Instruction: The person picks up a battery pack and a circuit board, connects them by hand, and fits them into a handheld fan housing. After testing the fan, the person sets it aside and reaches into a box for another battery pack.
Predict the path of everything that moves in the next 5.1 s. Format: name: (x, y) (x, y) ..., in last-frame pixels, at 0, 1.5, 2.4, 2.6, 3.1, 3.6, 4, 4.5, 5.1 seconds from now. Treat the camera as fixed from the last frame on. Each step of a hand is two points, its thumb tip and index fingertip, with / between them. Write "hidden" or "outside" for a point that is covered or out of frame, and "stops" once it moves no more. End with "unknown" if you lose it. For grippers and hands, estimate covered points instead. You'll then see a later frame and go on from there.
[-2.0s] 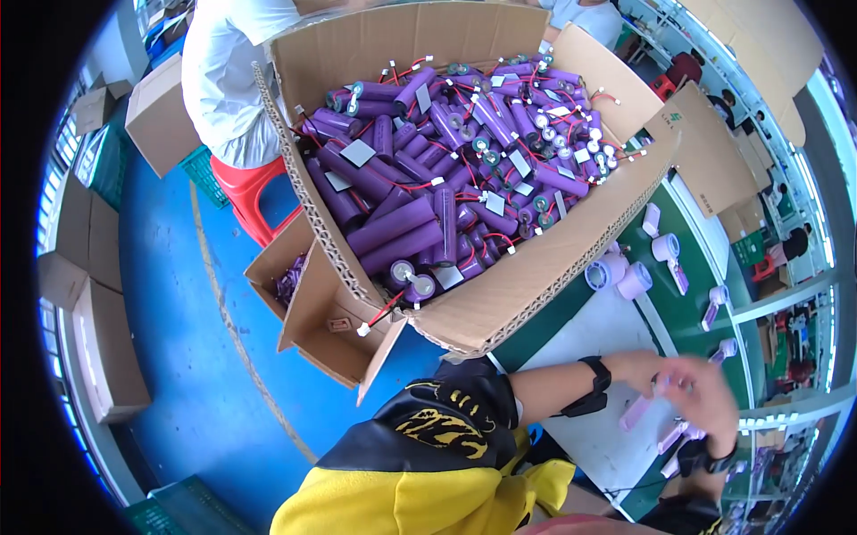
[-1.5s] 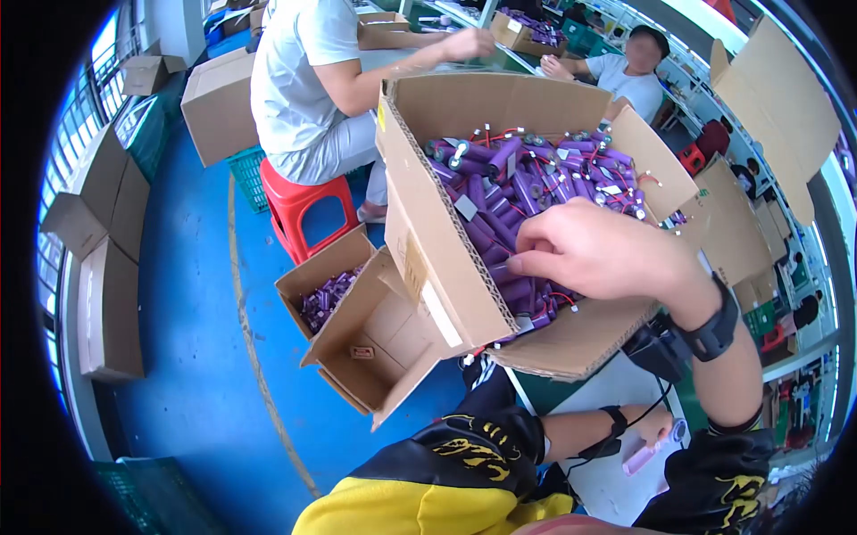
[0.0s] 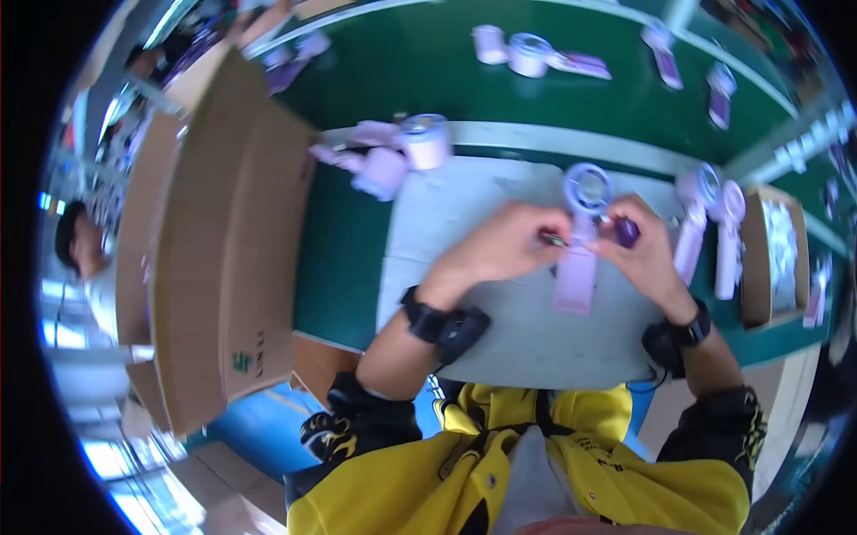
purple battery pack with wires: (625, 233) (593, 285) (602, 268) (608, 257) (603, 258) (597, 259) (598, 268) (602, 269) (602, 261)
small green circuit board: (552, 239) (548, 254) (547, 252) (545, 254) (543, 242) (546, 240) (552, 238) (556, 239) (572, 238)
left hand: (561, 258)/(565, 245) (538, 267)/(558, 257) (561, 246)/(547, 249) (564, 241)/(549, 250) (554, 255)/(555, 247) (541, 261)/(555, 236) (544, 258)/(553, 236) (549, 258)/(561, 237) (551, 253)/(573, 223)
right hand: (593, 241)/(610, 226) (572, 277)/(573, 269) (573, 262)/(575, 252) (577, 258)/(578, 250) (575, 256)/(574, 248) (570, 263)/(570, 259) (572, 261)/(573, 257) (575, 261)/(577, 257) (575, 253)/(584, 224)

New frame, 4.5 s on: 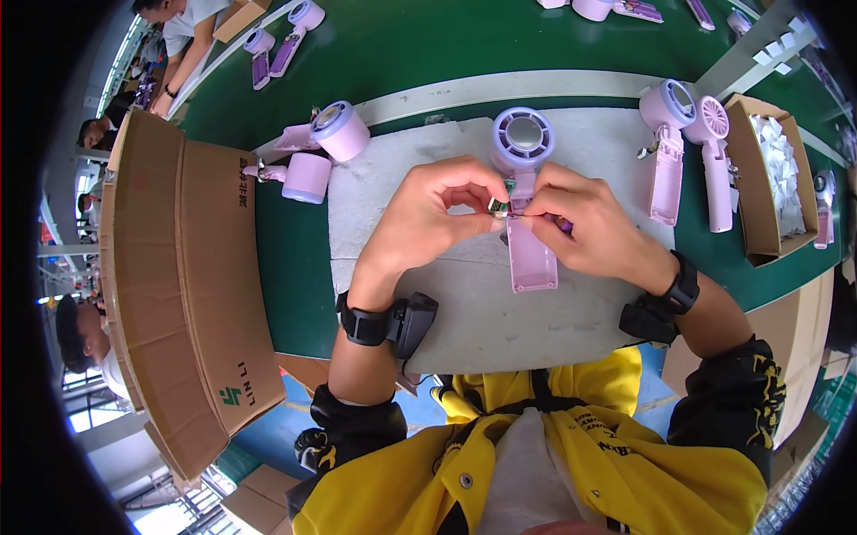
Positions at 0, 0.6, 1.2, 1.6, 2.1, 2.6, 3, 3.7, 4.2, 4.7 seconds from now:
pink handheld fan housing: (528, 198) (528, 198) (528, 198) (528, 198) (528, 198) (528, 198) (528, 198) (520, 197) (500, 176) (498, 177)
purple battery pack with wires: (564, 225) (560, 216) (566, 208) (570, 206) (577, 205) (579, 216) (577, 220) (587, 226) (572, 199) (565, 201)
small green circuit board: (501, 202) (520, 197) (529, 191) (536, 193) (536, 191) (530, 206) (531, 205) (533, 198) (507, 178) (506, 180)
left hand: (498, 225)/(505, 199) (501, 218)/(518, 179) (498, 208)/(519, 178) (505, 209)/(523, 184) (511, 210)/(524, 184) (510, 219)/(526, 192) (511, 213)/(527, 191) (506, 207)/(536, 184) (493, 197)/(513, 168) (495, 200)/(511, 174)
right hand: (531, 221)/(531, 216) (528, 212)/(528, 178) (531, 206)/(532, 170) (535, 208)/(535, 175) (539, 204)/(543, 182) (549, 209)/(546, 192) (551, 210)/(547, 194) (572, 238)/(549, 198) (576, 195)/(575, 173) (588, 219)/(592, 211)

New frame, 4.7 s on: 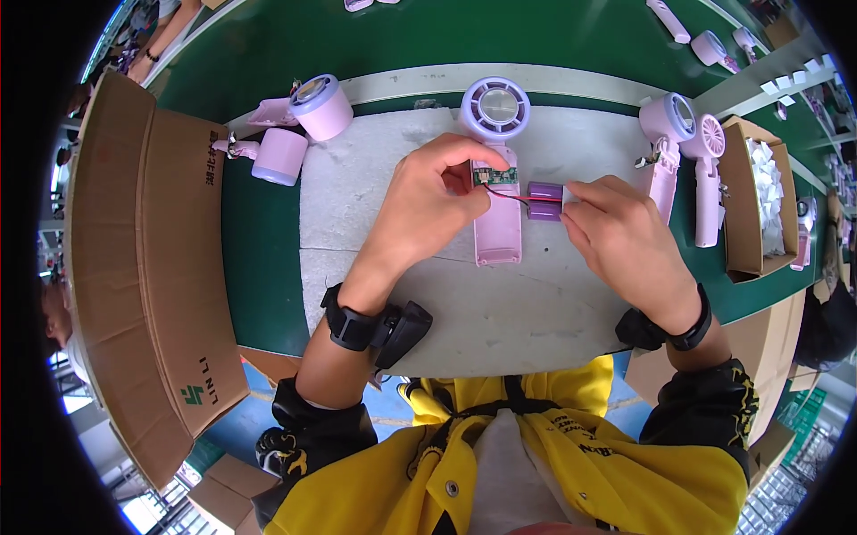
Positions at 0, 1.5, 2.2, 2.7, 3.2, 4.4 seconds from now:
pink handheld fan housing: (495, 173) (496, 159) (509, 160) (500, 170) (504, 176) (504, 180)
purple battery pack with wires: (554, 202) (550, 183) (570, 183) (559, 189) (574, 236) (517, 232)
small green circuit board: (494, 175) (494, 150) (512, 148) (502, 161) (507, 173) (517, 175)
left hand: (481, 195)/(501, 169) (477, 173)/(500, 145) (499, 164)/(519, 140) (491, 178)/(511, 150) (501, 192)/(513, 161) (496, 186)/(519, 160)
right hand: (576, 222)/(580, 214) (566, 196)/(573, 200) (806, 174)/(812, 175) (553, 209)/(534, 153) (599, 294)/(535, 186) (521, 276)/(520, 209)

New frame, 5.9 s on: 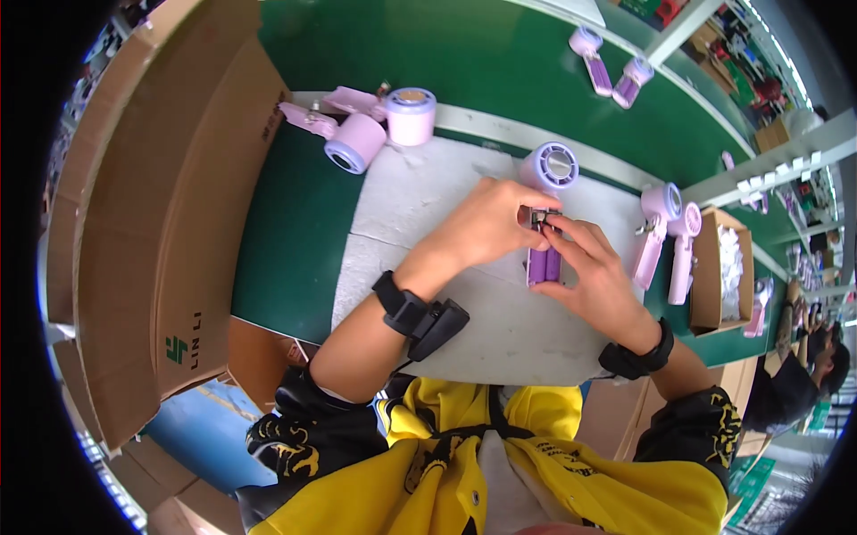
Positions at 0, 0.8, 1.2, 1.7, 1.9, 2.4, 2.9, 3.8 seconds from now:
pink handheld fan housing: (546, 215) (573, 105) stops
purple battery pack with wires: (544, 259) (612, 107) stops
pink handheld fan housing: (387, 112) (460, 96) (584, 241) (601, 228) (624, 215) (638, 207) (596, 236) (560, 230)
purple battery pack with wires: hidden hidden hidden hidden hidden hidden (707, 171) (569, 278)
left hand: (540, 237)/(551, 207) (556, 205)/(550, 202) (581, 191)/(565, 190) (603, 235)/(607, 215) (631, 218)/(637, 194) (632, 206)/(640, 186) (589, 235)/(593, 225) (513, 271)/(519, 243)
right hand: (545, 275)/(548, 221) (496, 124)/(492, 80) (609, 211)/(583, 177) (105, 154)/(103, 119) (120, 134)/(127, 117) (123, 92)/(133, 80) (730, 38)/(712, 63) (544, 259)/(560, 255)

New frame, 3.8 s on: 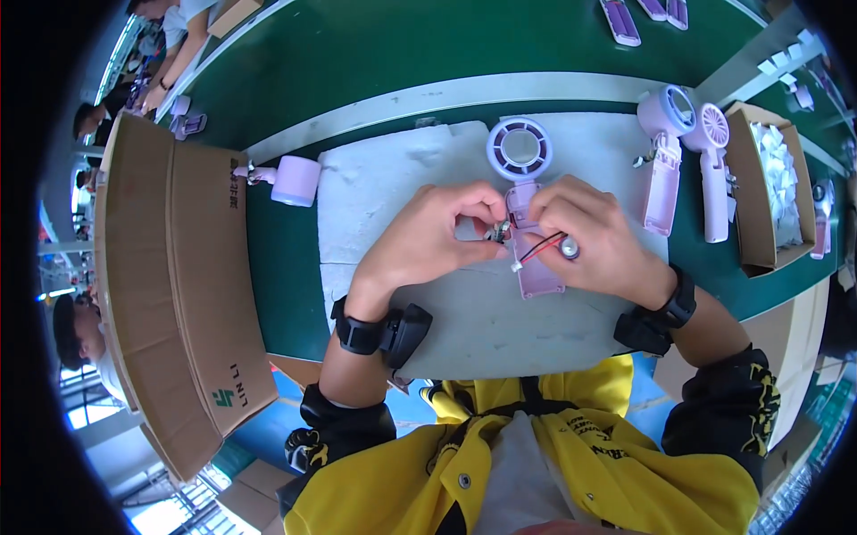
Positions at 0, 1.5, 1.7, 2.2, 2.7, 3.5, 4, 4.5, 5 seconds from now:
small green circuit board: (499, 233) (501, 222) (498, 220) (490, 232) (491, 234) (494, 222) (501, 216) (500, 214) (510, 209)
left hand: (501, 254)/(502, 222) (493, 242)/(508, 231) (494, 245)/(504, 233) (503, 232)/(498, 228) (494, 234)/(500, 226) (489, 250)/(512, 216) (489, 247)/(502, 207) (498, 247)/(505, 210) (491, 231)/(520, 197)
right hand: (538, 230)/(551, 225) (535, 241)/(529, 237) (535, 233)/(527, 225) (529, 236)/(526, 227) (531, 245)/(523, 232) (533, 247)/(526, 240) unknown

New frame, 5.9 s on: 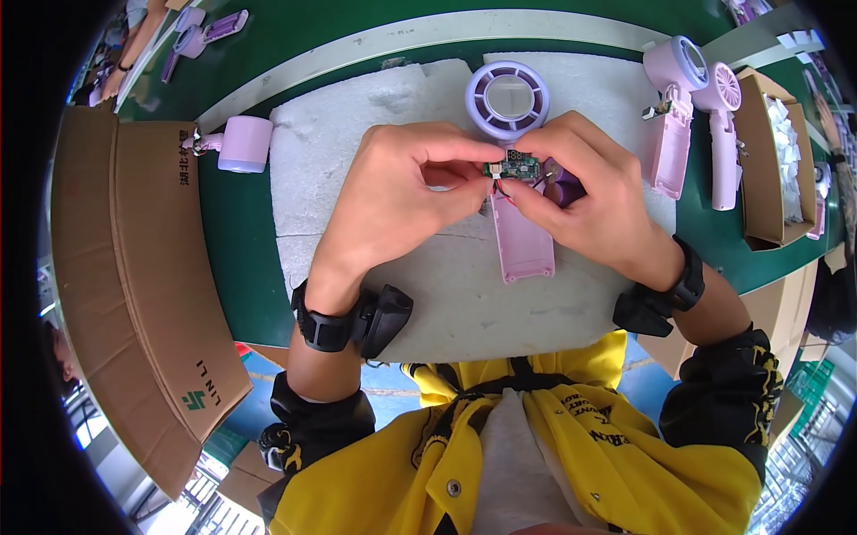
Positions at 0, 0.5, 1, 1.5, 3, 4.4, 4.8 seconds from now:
pink handheld fan housing: (516, 171) (516, 171) (516, 171) (516, 171) (511, 164) (487, 135) (487, 136)
purple battery pack with wires: (566, 187) (570, 181) (580, 179) (577, 190) (586, 198) (553, 153) (550, 150)
small green circuit board: (513, 169) (523, 166) (521, 173) (522, 175) (516, 166) (488, 132) (487, 130)
left hand: (481, 188)/(500, 154) (483, 184)/(503, 159) (489, 192)/(516, 152) (489, 186)/(518, 151) (479, 173)/(522, 151) (476, 154)/(498, 124) (473, 150)/(497, 119)
right hand: (513, 184)/(519, 147) (516, 183)/(526, 148) (539, 179)/(544, 159) (540, 183)/(543, 161) (554, 214)/(539, 163) (584, 165)/(585, 159) (575, 163)/(578, 157)

